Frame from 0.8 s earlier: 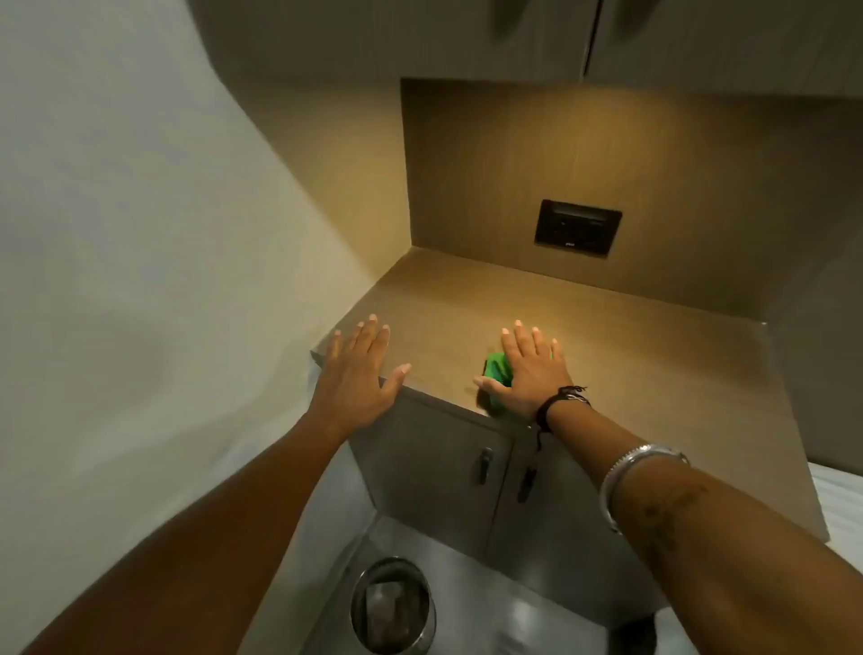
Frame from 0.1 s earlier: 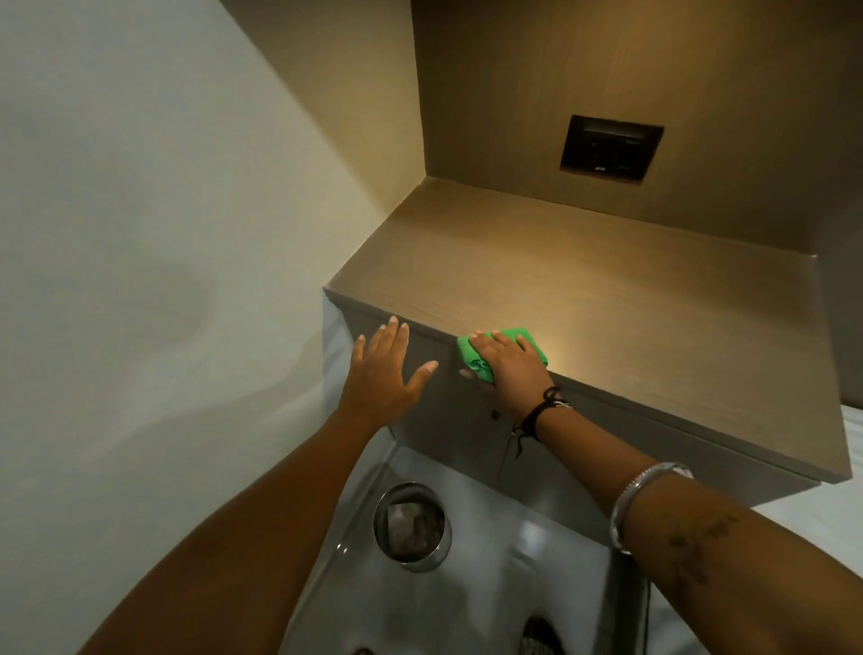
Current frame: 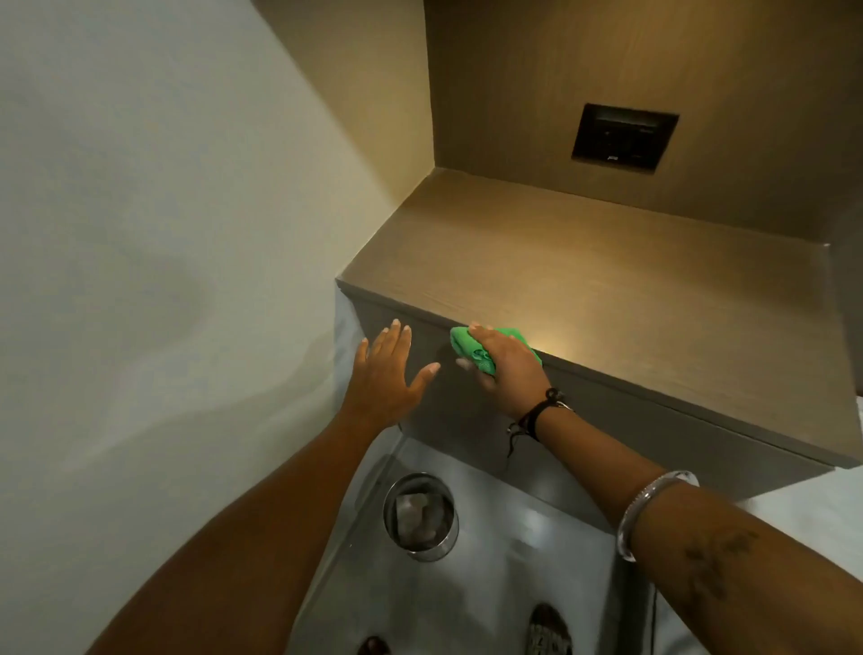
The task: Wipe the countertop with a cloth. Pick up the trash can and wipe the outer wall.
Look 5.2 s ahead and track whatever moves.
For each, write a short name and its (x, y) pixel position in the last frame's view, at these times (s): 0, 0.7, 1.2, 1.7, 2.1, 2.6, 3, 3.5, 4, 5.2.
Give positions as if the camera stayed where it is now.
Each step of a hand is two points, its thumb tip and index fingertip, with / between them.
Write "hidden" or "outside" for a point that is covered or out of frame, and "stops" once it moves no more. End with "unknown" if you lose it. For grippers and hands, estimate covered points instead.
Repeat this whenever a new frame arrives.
green cleaning cloth: (491, 348) (489, 507) (476, 511) (414, 490) (463, 508) (421, 520) (422, 515) (468, 535) (451, 524) (430, 519)
perforated metal trash can: (421, 517) (421, 517) (421, 509) (430, 511) (416, 523) (421, 531) (424, 536) (422, 546) (442, 527) (448, 546)
left hand: (432, 364)/(405, 328) (433, 504)/(422, 486) (433, 541)/(435, 547) (407, 511)/(418, 503) (388, 531)/(393, 518) (401, 547)/(407, 530) (408, 557)/(414, 535) (411, 556)/(417, 545) (421, 555)/(428, 541) (435, 561)/(443, 546)
right hand: (460, 361)/(469, 329) (484, 483)/(484, 490) (469, 496)/(470, 499) (398, 499)/(409, 477) (446, 515)/(459, 501) (409, 529)/(416, 510) (409, 522)/(414, 505) (455, 530)/(465, 523) (437, 538)/(446, 516) (420, 525)/(424, 509)

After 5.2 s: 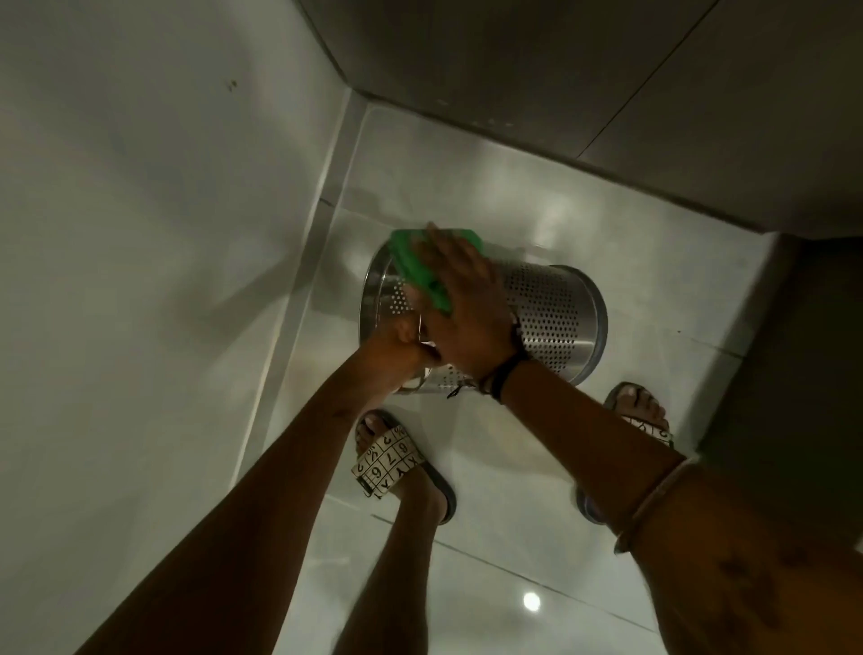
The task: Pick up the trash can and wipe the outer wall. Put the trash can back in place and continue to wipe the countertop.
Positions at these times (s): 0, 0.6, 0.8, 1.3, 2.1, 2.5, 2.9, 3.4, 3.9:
green cleaning cloth: (431, 263) (516, 282) (443, 217) (509, 253) (444, 265) (495, 312) (546, 266) (547, 230) hidden
perforated metal trash can: (485, 320) (476, 337) (476, 293) (457, 306) (468, 331) (461, 361) (423, 276) (425, 250) hidden
left hand: (455, 348)/(471, 319) (470, 348)/(473, 317) (456, 357)/(477, 324) (426, 366)/(432, 327) (445, 353)/(444, 326) (430, 362)/(425, 343) (454, 351)/(457, 338) (449, 327)/(448, 278) unknown
right hand: (409, 282)/(416, 240) (498, 282)/(509, 259) (429, 235)/(442, 190) (475, 255)/(494, 227) (431, 272)/(433, 241) (476, 330)/(482, 293) (539, 272)/(542, 264) (539, 244)/(542, 208) unknown

